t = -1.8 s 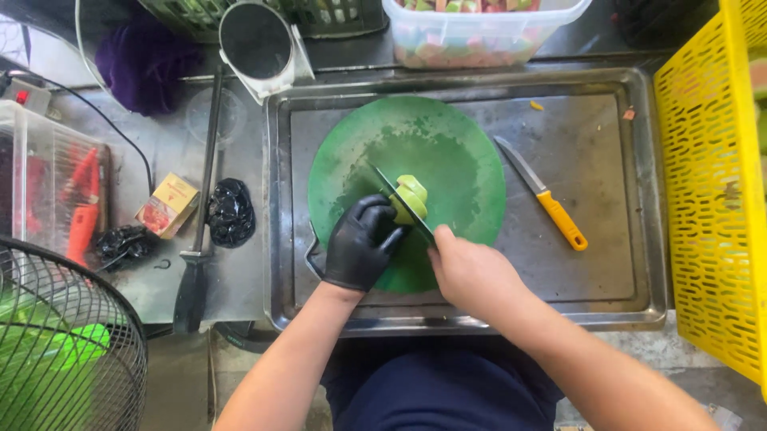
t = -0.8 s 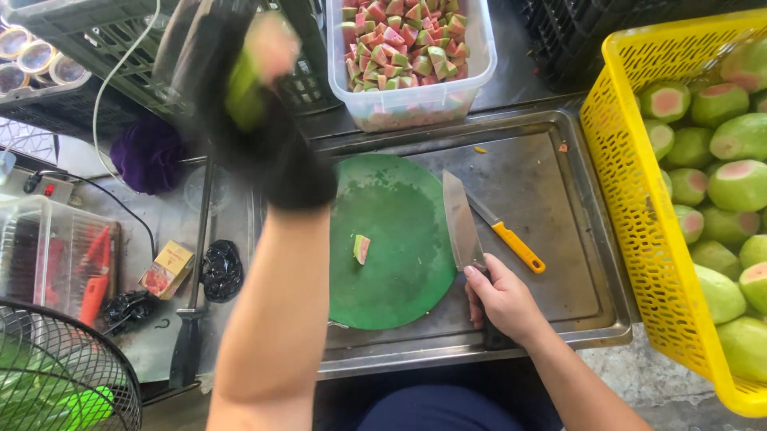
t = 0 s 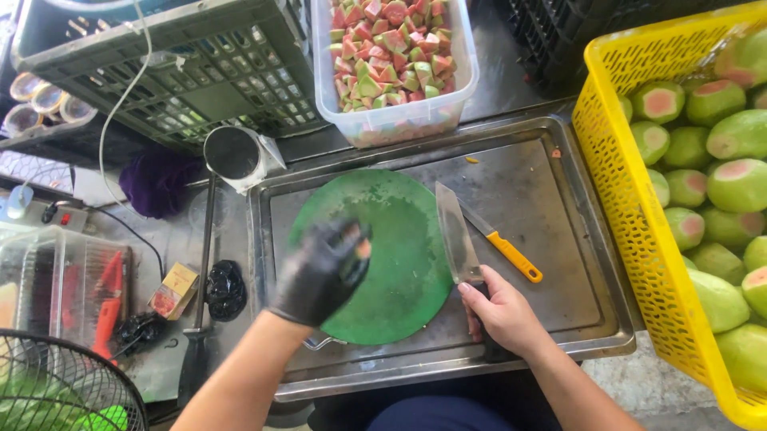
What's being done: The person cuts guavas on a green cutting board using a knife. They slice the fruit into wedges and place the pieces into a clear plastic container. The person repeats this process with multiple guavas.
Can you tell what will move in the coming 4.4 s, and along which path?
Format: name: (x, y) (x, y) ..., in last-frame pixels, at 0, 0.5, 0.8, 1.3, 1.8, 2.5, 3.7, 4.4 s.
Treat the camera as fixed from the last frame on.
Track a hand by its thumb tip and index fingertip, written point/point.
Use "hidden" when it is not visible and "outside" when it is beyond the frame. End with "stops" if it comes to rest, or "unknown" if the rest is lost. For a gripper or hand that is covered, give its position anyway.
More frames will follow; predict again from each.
large black-handled chef's knife: (459, 243) (455, 256) (450, 243) (447, 231) (441, 249) (389, 270) (402, 272) (406, 268)
green guava: (759, 291) (759, 291) outside (595, 239) (393, 267) (387, 267) (387, 267) (351, 269)
left hand: (353, 262)/(357, 237) (586, 146)/(618, 98) outside (598, 234)/(626, 189) (399, 292)/(388, 244) (328, 232)/(314, 210) (367, 223)/(355, 207) (372, 283)/(342, 245)
right hand: (461, 287)/(461, 291) (456, 292)/(454, 279) (456, 291)/(448, 289) (460, 299)/(458, 304) (460, 301)/(461, 277) (425, 321)/(429, 299) (437, 318)/(451, 311) (424, 308)/(431, 304)

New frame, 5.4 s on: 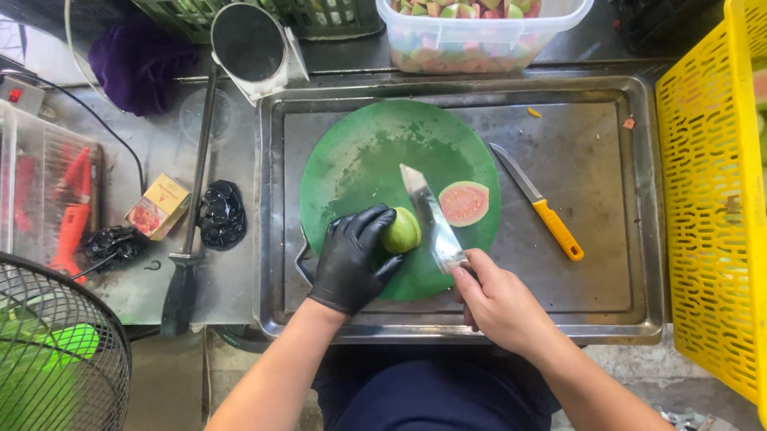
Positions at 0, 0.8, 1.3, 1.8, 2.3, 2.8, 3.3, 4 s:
large black-handled chef's knife: (435, 227) (399, 200) (433, 226) (411, 231) (401, 219) (396, 255) (391, 251) (404, 249)
left hand: (399, 257)/(390, 214) (399, 251)/(387, 214) (397, 252)/(387, 215) (394, 247)/(383, 214) (388, 243)/(381, 216) (400, 179)/(396, 154) (415, 160)/(416, 144) (419, 153)/(422, 139)
right hand: (453, 273)/(456, 274) (415, 253)/(431, 250) (451, 284)/(461, 268) (434, 293)/(448, 287) (415, 273)/(427, 266) (408, 329)/(410, 267) (404, 324)/(408, 266) (414, 312)/(421, 258)

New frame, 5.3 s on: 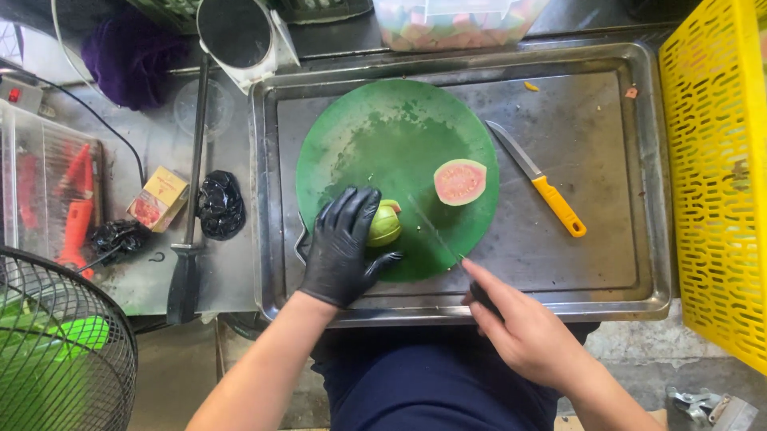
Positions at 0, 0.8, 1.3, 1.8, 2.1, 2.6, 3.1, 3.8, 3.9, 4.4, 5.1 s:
large black-handled chef's knife: (441, 237) (418, 221) (411, 222) (412, 239) (395, 221) (390, 231) (378, 217) (467, 226) (469, 227) (479, 225) (531, 213)
green guava: (381, 223) (373, 216) (373, 218) (372, 213) (370, 213) (370, 212) (375, 211) (390, 228) (374, 206) outside hidden
pink-fleshed guava half: (460, 182) (460, 182) (460, 182) (460, 182) (460, 182) (460, 182) (460, 182) (460, 182) (460, 182) (460, 182) (417, 180)
left hand: (397, 257)/(376, 194) (376, 239)/(361, 205) (375, 244)/(363, 215) (374, 240)/(361, 213) (374, 240)/(361, 214) (372, 241)/(361, 222) (370, 243)/(363, 224) (403, 231)/(407, 211) (394, 204)/(393, 180) outside (422, 178)/(411, 139)
right hand: (478, 315)/(466, 259) (448, 274)/(450, 246) (447, 273)/(443, 241) (444, 298)/(448, 273) (423, 273)/(434, 265) (425, 294)/(433, 274) (406, 266)/(419, 263) (479, 289)/(483, 281) (481, 291)/(481, 281) (489, 290)/(487, 281) (516, 277)/(510, 269)

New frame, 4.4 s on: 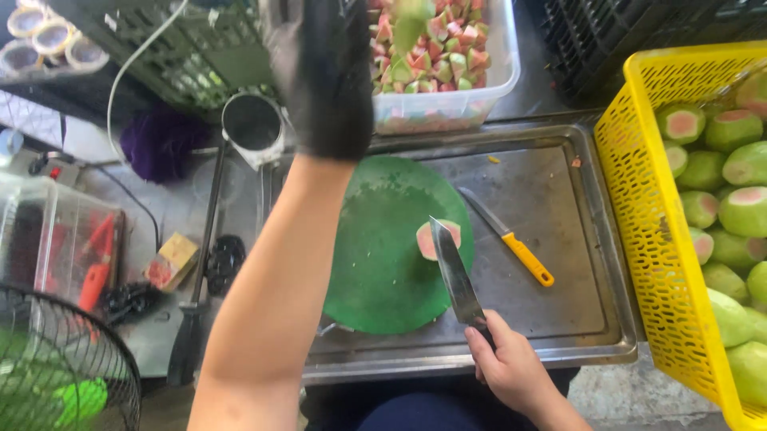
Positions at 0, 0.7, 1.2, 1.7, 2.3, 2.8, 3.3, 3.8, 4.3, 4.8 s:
large black-handled chef's knife: (455, 278) (500, 265) (444, 255) (424, 270) (427, 270) (399, 248) (412, 271) (400, 275) (411, 287) (410, 286)
pink-fleshed guava half: (437, 238) (400, 239) (391, 252) (391, 259) (391, 255) (390, 255) (395, 257) stops
left hand: (357, 19)/outside (402, 237)/(392, 203) (392, 271)/(391, 232) (394, 282)/(382, 245) (391, 276)/(381, 247) (390, 275)/(379, 245) (384, 274)/(375, 245) (379, 278)/(369, 249) (430, 217)/(425, 184) (435, 208)/(430, 187)
right hand: (469, 338)/(467, 330) (491, 325)/(486, 317) (455, 308)/(457, 282) (451, 313)/(452, 304) (450, 315)/(466, 312) (419, 292)/(434, 287) (436, 332)/(437, 294) (426, 336)/(428, 301) (430, 335)/(431, 303) (432, 331)/(431, 302)

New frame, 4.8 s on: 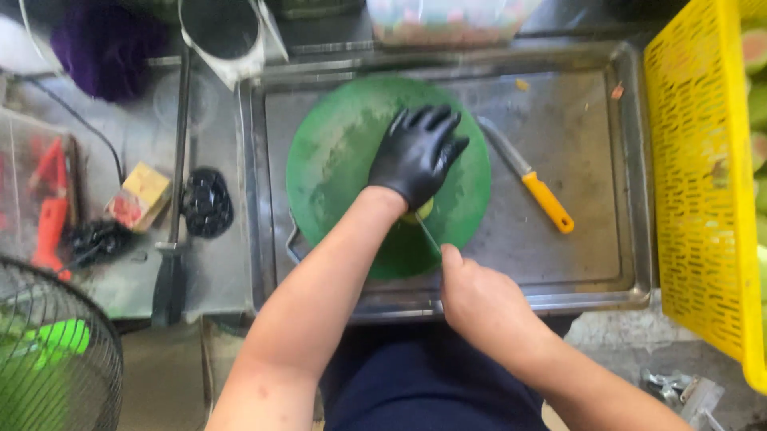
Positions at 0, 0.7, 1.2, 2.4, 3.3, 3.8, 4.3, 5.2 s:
large black-handled chef's knife: (428, 235) (439, 225) (469, 219) (436, 230) (419, 220) (404, 199) (405, 221) (465, 186)
pink-fleshed guava half: (418, 210) (418, 210) (410, 200) (399, 202) (397, 204) (394, 200) (393, 200) (403, 202)
left hand: (462, 148)/(455, 122) (411, 146)/(419, 114) (419, 228)/(421, 174) (397, 231)/(393, 204) (392, 229)/(385, 208) (389, 232)/(384, 210) (385, 230)/(382, 215) (409, 246)/(386, 171)
right hand: (451, 283)/(450, 253) (468, 294)/(467, 254) (493, 280)/(495, 248) (468, 287)/(472, 264) (453, 276)/(458, 259) (427, 242)/(431, 221) (436, 276)/(451, 270) (481, 253)/(495, 218)

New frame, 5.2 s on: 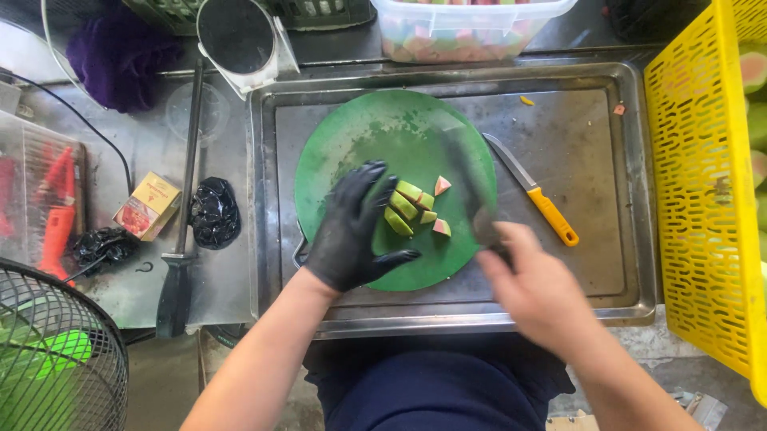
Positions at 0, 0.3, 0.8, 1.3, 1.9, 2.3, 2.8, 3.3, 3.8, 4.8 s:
large black-handled chef's knife: (470, 192) (476, 216) (437, 243) (562, 176) (423, 165) (445, 199) stops
pink-fleshed guava half: (409, 207) (443, 210) (430, 198) hidden hidden hidden hidden hidden hidden hidden
green guava with trimmed ends: hidden hidden outside outside outside outside outside outside outside (333, 135)
round green guava: hidden hidden hidden outside outside outside hidden hidden hidden (519, 190)
left hand: (414, 251)/(393, 176) (462, 223)/(451, 160) (449, 193)/(442, 175) unknown
right hand: (486, 259)/(500, 224) (494, 256)/(490, 268) (451, 260)/(452, 269) (557, 241)/(549, 238) (521, 260)/(534, 216) outside (755, 191)/outside outside outside (512, 158)/(514, 138)

